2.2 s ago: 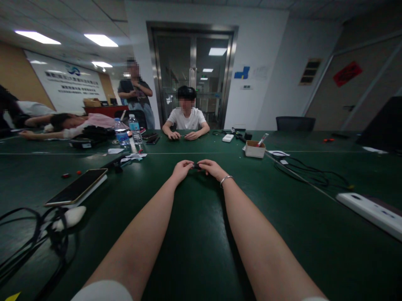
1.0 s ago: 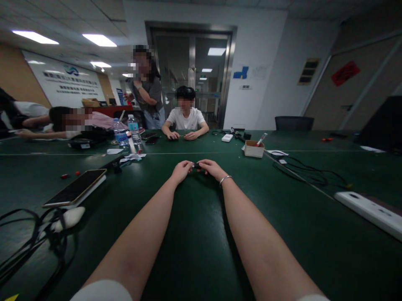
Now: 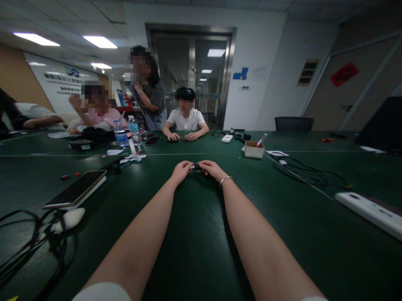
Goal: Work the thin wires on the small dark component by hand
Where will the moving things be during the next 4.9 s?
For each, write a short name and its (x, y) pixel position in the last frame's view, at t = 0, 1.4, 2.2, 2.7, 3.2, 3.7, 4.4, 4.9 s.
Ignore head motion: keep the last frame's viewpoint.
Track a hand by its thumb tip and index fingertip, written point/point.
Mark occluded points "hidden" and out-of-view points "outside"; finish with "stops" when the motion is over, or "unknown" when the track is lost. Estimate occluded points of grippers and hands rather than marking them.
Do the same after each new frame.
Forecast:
left hand: (192, 164)/(194, 165) (193, 166)/(193, 164) (193, 166)/(193, 164) (193, 165)/(193, 165) (191, 163)/(190, 165) (193, 164)/(192, 168) (193, 163)/(192, 173) (188, 162)/(189, 172)

